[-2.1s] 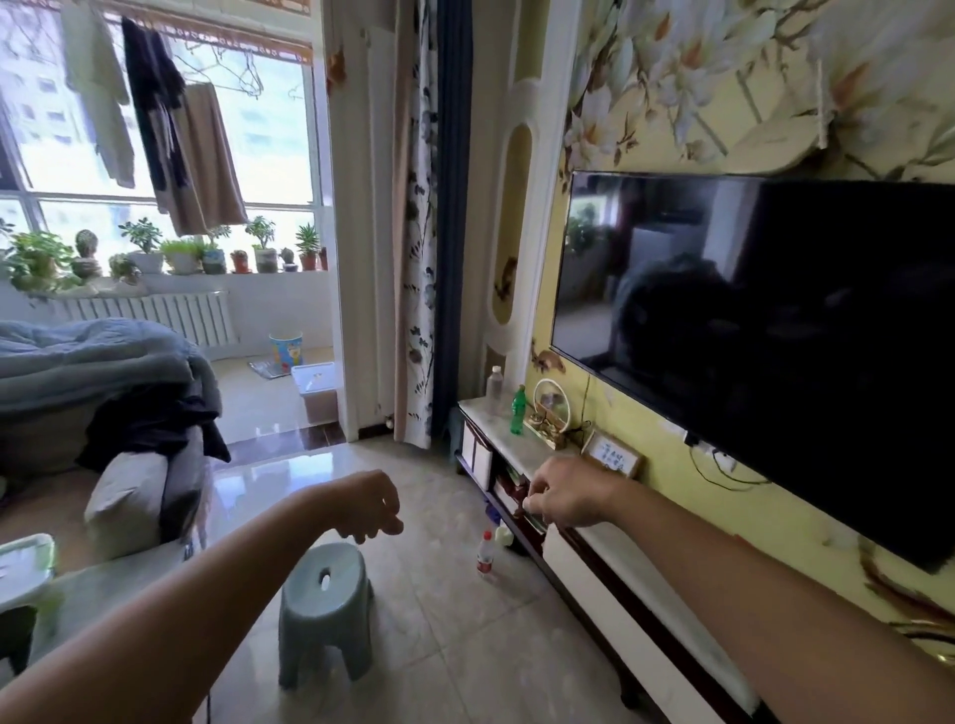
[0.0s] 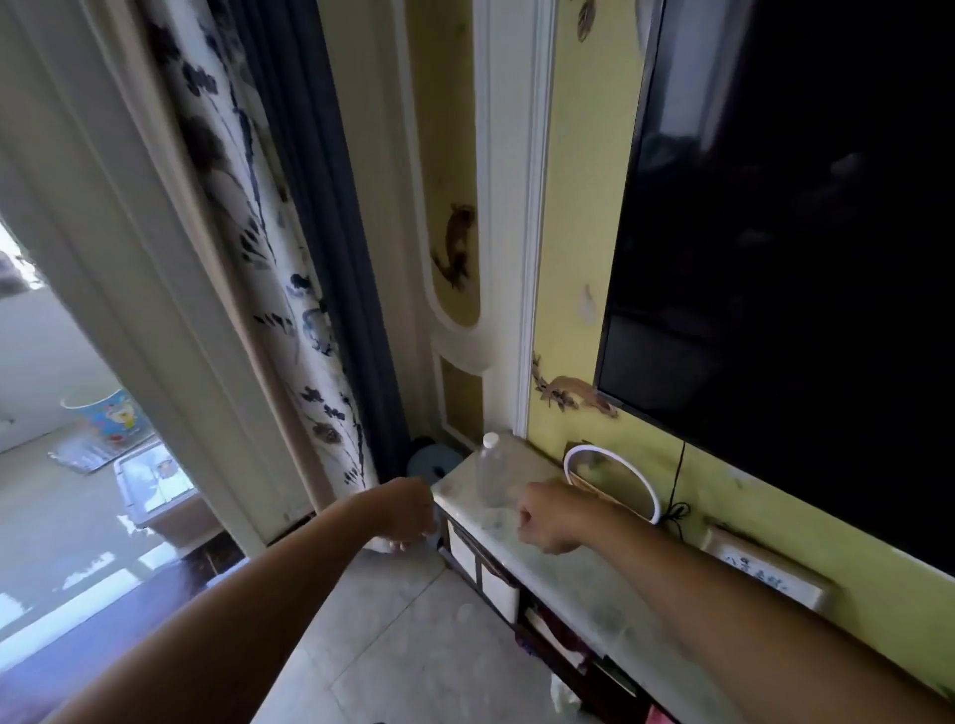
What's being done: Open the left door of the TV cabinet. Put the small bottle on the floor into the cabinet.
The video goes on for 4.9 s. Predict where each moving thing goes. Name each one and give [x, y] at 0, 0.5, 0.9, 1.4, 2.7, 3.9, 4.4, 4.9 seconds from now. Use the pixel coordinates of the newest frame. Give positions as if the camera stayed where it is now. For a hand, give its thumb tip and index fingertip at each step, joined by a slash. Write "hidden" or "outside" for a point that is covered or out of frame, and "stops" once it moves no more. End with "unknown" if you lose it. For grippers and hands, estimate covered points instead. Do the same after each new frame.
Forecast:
white cabinet door with brown trim: [482, 572] [482, 572] [482, 572] [482, 572] [457, 574] [413, 559] [416, 554] [403, 564]
left hand: [429, 525]/[423, 529] [413, 451]/[412, 454] [454, 496]/[457, 494] [475, 584]/[481, 575] [464, 596]/[455, 594] [377, 568]/[377, 544] [390, 602]/[388, 561] [478, 721]/[479, 676]
right hand: [526, 525]/[536, 534] [477, 467]/[473, 472] [494, 516]/[494, 524] [509, 596]/[510, 602] [465, 621]/[472, 626] [440, 636]/[454, 625] [461, 660]/[479, 644] outside

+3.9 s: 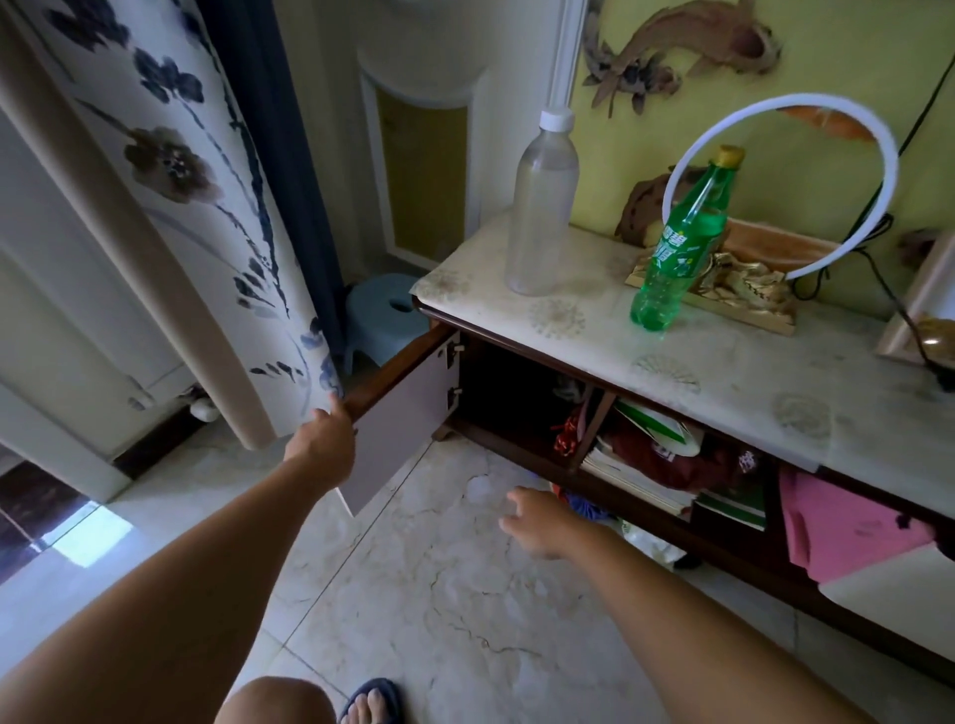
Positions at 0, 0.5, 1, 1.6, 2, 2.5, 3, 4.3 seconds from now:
small red-capped bottle: [688, 672] [688, 672] [688, 672] [688, 672] [672, 658] [567, 546] [484, 437] [492, 366]
left hand: [345, 426]/[333, 388] [390, 475]/[372, 400] [604, 632]/[575, 562] [632, 655]/[601, 600] [684, 706]/[639, 614] [611, 600]/[580, 557] [506, 442]/[486, 433] [508, 374]/[490, 369]
right hand: [501, 514]/[512, 493] [568, 539]/[580, 507] [719, 669]/[714, 622] [734, 681]/[729, 627] [722, 659]/[720, 624] [594, 534]/[608, 519] [604, 363]/[594, 307] [592, 361]/[585, 321]

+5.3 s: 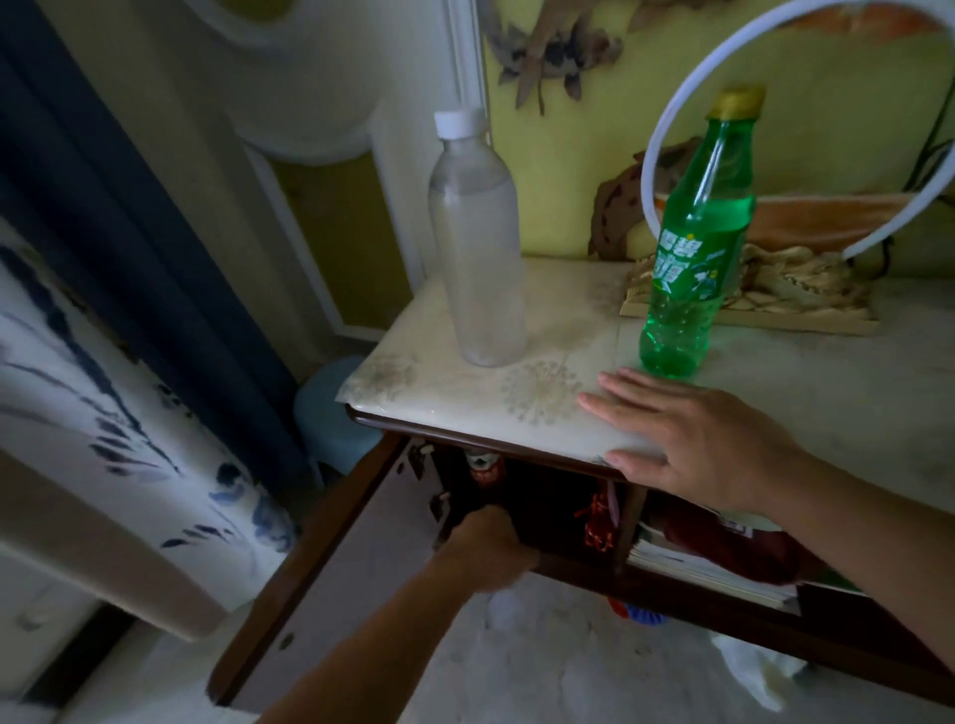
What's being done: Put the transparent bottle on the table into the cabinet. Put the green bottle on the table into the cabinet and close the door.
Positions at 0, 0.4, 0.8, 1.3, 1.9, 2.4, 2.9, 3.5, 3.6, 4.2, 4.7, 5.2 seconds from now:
transparent white-capped bottle: [479, 243] [479, 243] [478, 247] [469, 316] [486, 573] [525, 519] [516, 484] [519, 478] [518, 476] [528, 470] [539, 487] [539, 487]
left hand: [537, 556]/[518, 562] [507, 231]/[383, 199] [537, 250]/[460, 226] [535, 359]/[455, 278] [544, 617]/[468, 532] [564, 533]/[505, 491] [552, 500]/[495, 464] [554, 493]/[495, 486] [549, 491]/[499, 485] [543, 475]/[517, 466] [503, 476]/[519, 461] [782, 269]/[664, 222]
right hand: [609, 453]/[582, 384] [616, 451]/[585, 383] [614, 453]/[585, 384] [613, 454]/[585, 387] [610, 472]/[583, 391] [609, 468]/[582, 388] [609, 468]/[582, 390] [606, 470]/[582, 391] [605, 469]/[580, 393] [608, 470]/[582, 391] [608, 468]/[583, 387] [622, 463]/[606, 411]

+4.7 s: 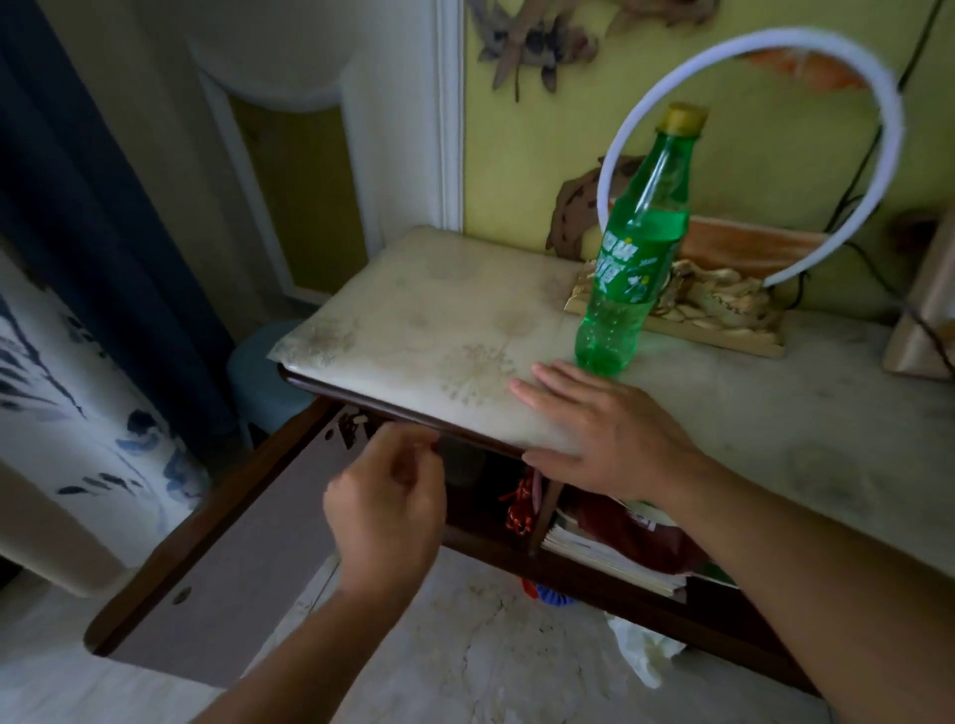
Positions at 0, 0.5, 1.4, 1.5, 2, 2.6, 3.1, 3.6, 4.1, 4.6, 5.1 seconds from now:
white cabinet door with brown trim: [239, 560] [239, 560] [239, 560] [239, 560] [239, 560] [239, 560] [239, 560] [239, 560] [239, 560] [245, 586] [363, 555]
green soda bottle: [638, 247] [640, 237] [347, 418] [355, 487] [416, 488] [426, 460] [425, 450] [423, 451] [421, 463] stops
left hand: [422, 447]/[439, 433] [701, 283]/[608, 224] [417, 469]/[356, 401] [413, 529]/[353, 463] [447, 507]/[406, 473] [458, 481]/[417, 456] [453, 471]/[409, 456] [449, 483]/[405, 462] [288, 491]/[283, 459] [191, 553]/[224, 524] [432, 571]/[395, 551]
right hand: [526, 450]/[514, 372] [539, 446]/[534, 398] [528, 450]/[515, 374] [529, 449]/[516, 371] [528, 450]/[517, 375] [527, 450]/[516, 374] [527, 450]/[515, 376] [526, 451]/[515, 376] [527, 452]/[516, 374] [470, 515]/[465, 423] [380, 697]/[446, 601]

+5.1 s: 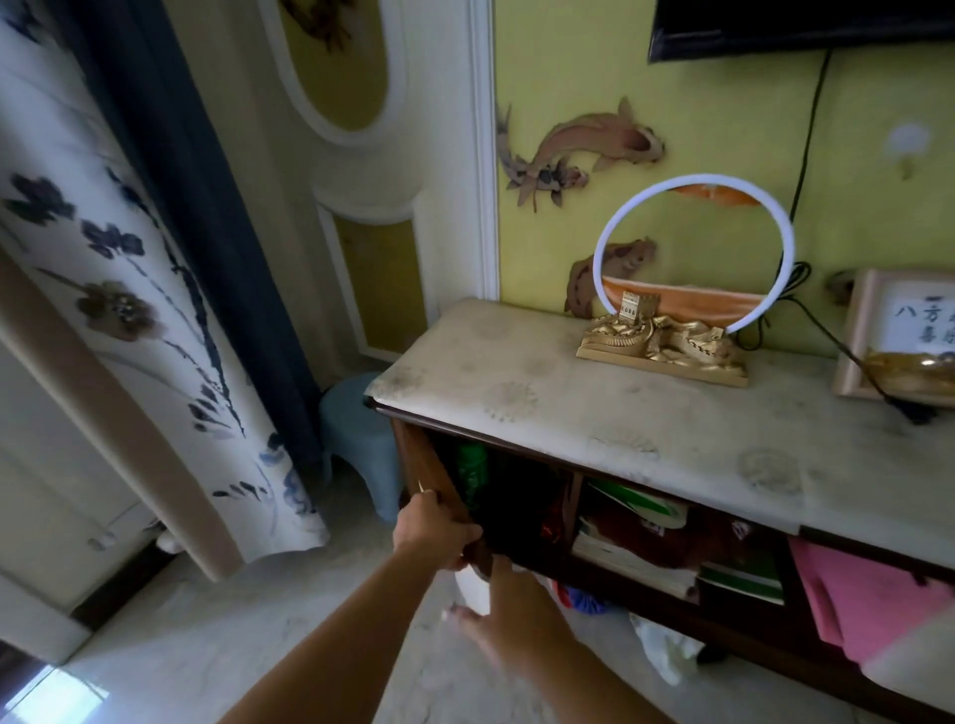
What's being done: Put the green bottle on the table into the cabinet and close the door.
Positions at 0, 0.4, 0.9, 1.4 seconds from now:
white cabinet door with brown trim: [436, 500] [491, 509] [501, 493] [498, 485]
left hand: [478, 531]/[452, 519] [522, 494]/[498, 493] [523, 479]/[487, 461] [509, 500]/[486, 447]
right hand: [445, 602]/[488, 557] [547, 520]/[554, 526] [575, 488]/[577, 520] [582, 478]/[567, 505]

